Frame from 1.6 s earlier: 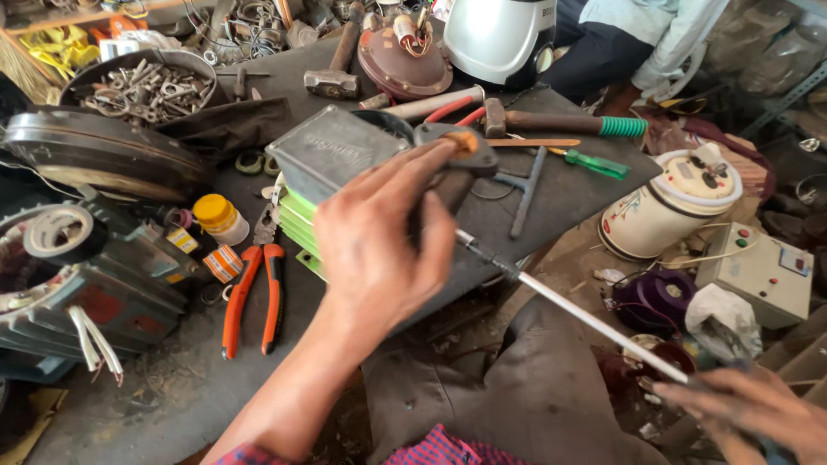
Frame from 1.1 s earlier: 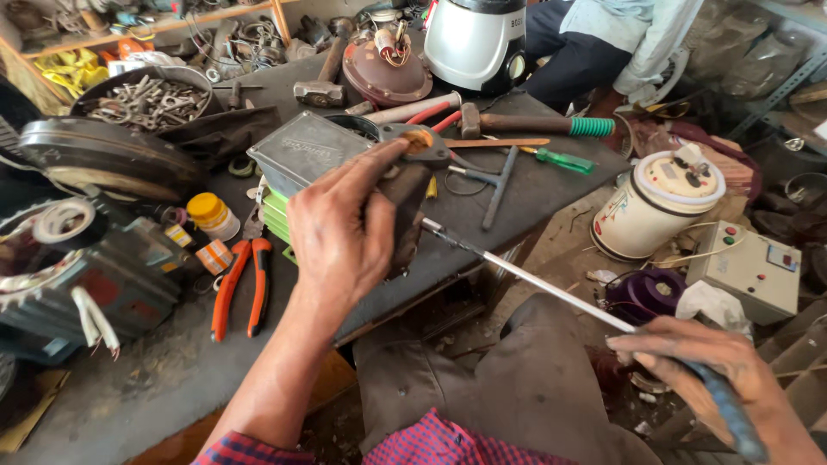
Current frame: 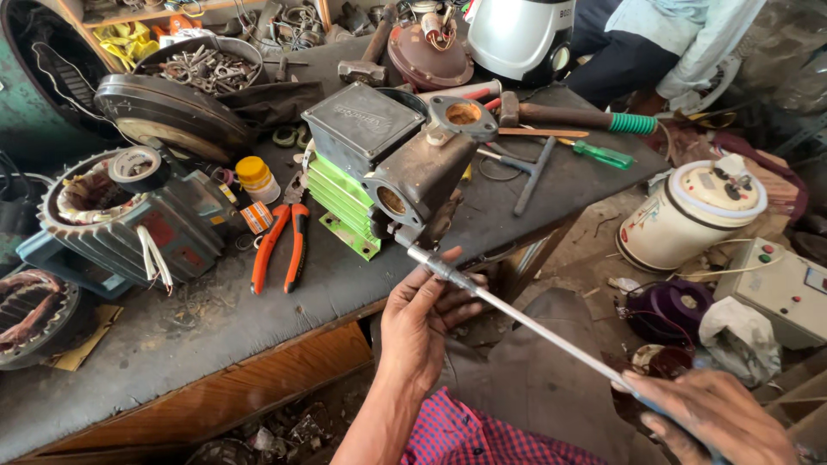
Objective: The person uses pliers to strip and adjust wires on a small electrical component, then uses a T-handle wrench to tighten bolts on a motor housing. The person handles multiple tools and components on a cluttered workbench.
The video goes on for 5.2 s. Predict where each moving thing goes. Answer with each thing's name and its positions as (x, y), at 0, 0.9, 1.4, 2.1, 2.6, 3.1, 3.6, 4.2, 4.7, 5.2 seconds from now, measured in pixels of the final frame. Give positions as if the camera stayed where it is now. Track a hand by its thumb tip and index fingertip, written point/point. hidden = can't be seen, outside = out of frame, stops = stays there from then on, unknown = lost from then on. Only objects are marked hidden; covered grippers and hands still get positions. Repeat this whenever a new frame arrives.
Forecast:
long T-handle socket wrench: (562, 344) (557, 351) (561, 345) (562, 352) (561, 358) (537, 365) (558, 354) (563, 351) stops
left hand: (437, 271)/(456, 251) (439, 271)/(459, 246) (450, 268)/(453, 236) (449, 269)/(450, 234) (450, 271)/(452, 237) (454, 272)/(464, 246) (445, 270)/(454, 236) stops
right hand: (651, 418)/(640, 376) (635, 427)/(622, 388) (695, 432)/(624, 387) (659, 427)/(625, 381) (687, 440)/(652, 386) (605, 449)/(589, 404) (633, 440)/(630, 389) (670, 433)/(644, 399) (671, 456)/(640, 402) (680, 441)/(652, 401)

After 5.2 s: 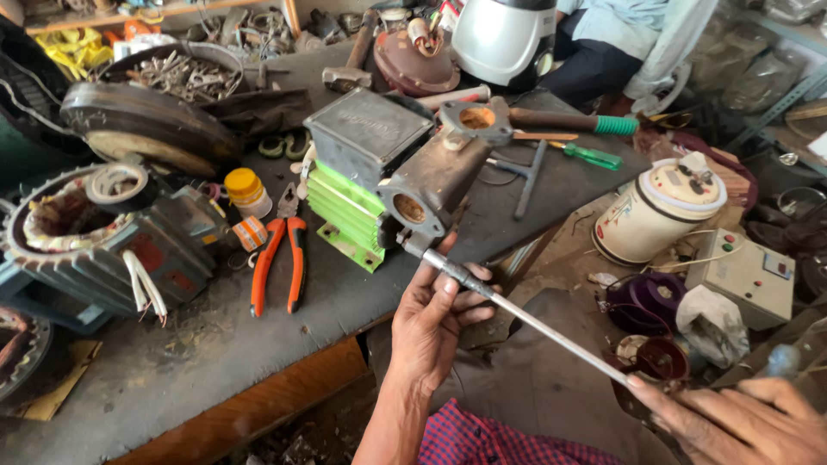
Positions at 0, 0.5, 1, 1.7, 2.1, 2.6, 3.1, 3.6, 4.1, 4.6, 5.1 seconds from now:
long T-handle socket wrench: (569, 345) (559, 343) (553, 348) (549, 336) (552, 343) (548, 341) (546, 335) (546, 340) (548, 341) stops
left hand: (452, 279)/(451, 238) (446, 275)/(445, 239) (462, 281)/(460, 255) (465, 282)/(466, 254) (467, 281)/(468, 259) (463, 278)/(464, 259) (463, 273)/(465, 255) (458, 270)/(464, 249) (462, 271)/(457, 243) stops
right hand: (679, 429)/(650, 392) (649, 428)/(634, 390) (621, 420)/(606, 377) (631, 397)/(618, 357) (650, 441)/(678, 389) (674, 408)/(701, 371) (682, 391)/(677, 374) (650, 417)/(637, 397) (697, 418)/(734, 367) (650, 420)/(684, 377) (606, 400)/(611, 364)

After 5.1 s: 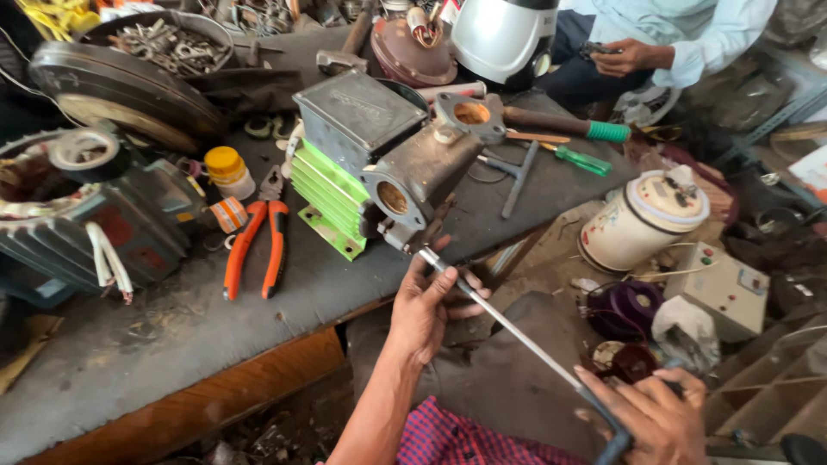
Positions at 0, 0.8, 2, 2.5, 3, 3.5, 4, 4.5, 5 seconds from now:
long T-handle socket wrench: (530, 345) (531, 345) (526, 332) (539, 331) (534, 334) (529, 340) (517, 351) (517, 357) (510, 344)
green and grey pump motor: (385, 158) (380, 156) (366, 159) stops
left hand: (450, 270)/(444, 241) (427, 177)/(427, 117) (414, 281)/(410, 259) (401, 286)/(410, 268) (397, 291)/(408, 277) (349, 250)/(323, 206) (413, 180)/(424, 124) (418, 177)/(422, 121) (407, 165)/(411, 106)
right hand: (579, 403)/(587, 367) (587, 415)/(597, 380) (576, 380)/(578, 350) (620, 382)/(586, 348) (610, 385)/(578, 356) (606, 410)/(575, 376) (597, 428)/(570, 405) (596, 440)/(564, 415) (569, 426)/(548, 391)

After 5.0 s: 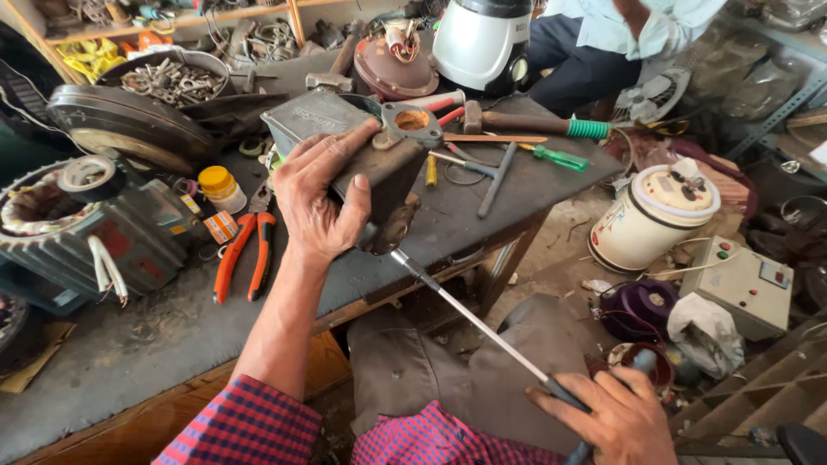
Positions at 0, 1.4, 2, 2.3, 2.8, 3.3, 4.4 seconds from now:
long T-handle socket wrench: (501, 344) (562, 294) (568, 306) (571, 314) (534, 327) (535, 334) (523, 359)
left hand: (370, 171)/(371, 117) (412, 256)/(412, 239) (369, 182)/(374, 139) (373, 181)/(376, 132) (375, 182)/(384, 131) (377, 180)/(385, 132) (373, 175)/(383, 128)
right hand: (562, 425)/(540, 389) (646, 364)/(611, 340) (661, 387)/(628, 356) (662, 381)/(619, 353) (620, 397)/(589, 369) (635, 409)/(596, 382) (603, 456)/(582, 429)

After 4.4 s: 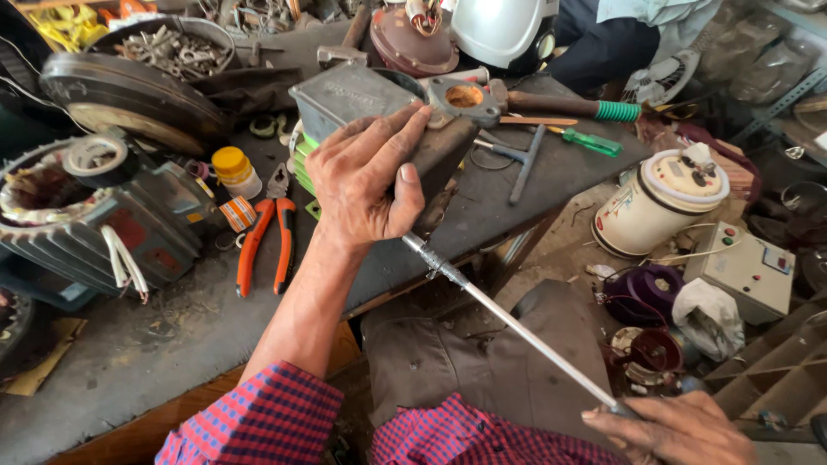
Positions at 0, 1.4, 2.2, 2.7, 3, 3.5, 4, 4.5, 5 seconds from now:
long T-handle socket wrench: (543, 347) (549, 329) (545, 346) (548, 340) (548, 341) (552, 344) (540, 330) (542, 327) (537, 337)
right hand: (626, 443)/(604, 416) (644, 418)/(633, 366) (638, 425)/(599, 396) (646, 438)/(605, 406) (655, 441)/(607, 417) (654, 432)/(614, 389) (620, 404)/(597, 360) (624, 385)/(576, 355) (604, 410)/(572, 369)

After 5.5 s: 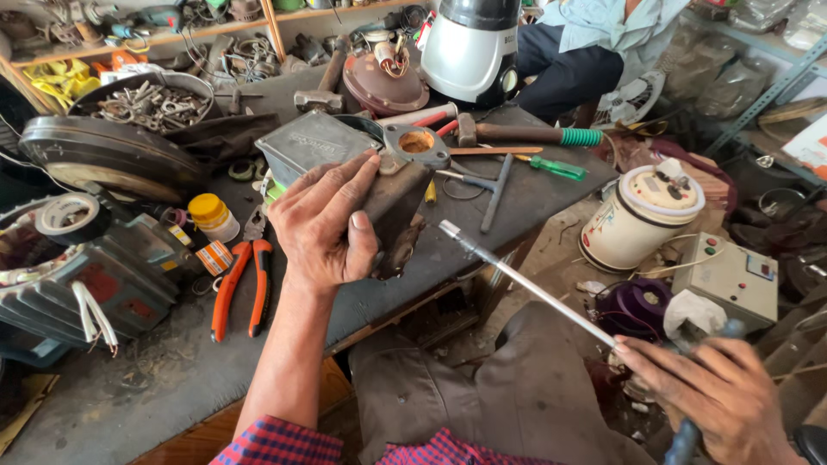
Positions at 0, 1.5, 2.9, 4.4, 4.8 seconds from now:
long T-handle socket wrench: (569, 314) (573, 301) (567, 308) (455, 189) (449, 206)
green and grey pump motor: (346, 190) (350, 191) (347, 192) (333, 257) (375, 341)
left hand: (365, 204)/(373, 157) (368, 206)/(376, 157) (365, 206)/(374, 159) (328, 326)/(302, 276) (367, 398)/(333, 379)
right hand: (659, 382)/(633, 348) (651, 357)/(633, 316) (643, 372)/(627, 331) (519, 193)/(476, 177) (538, 194)/(489, 173)

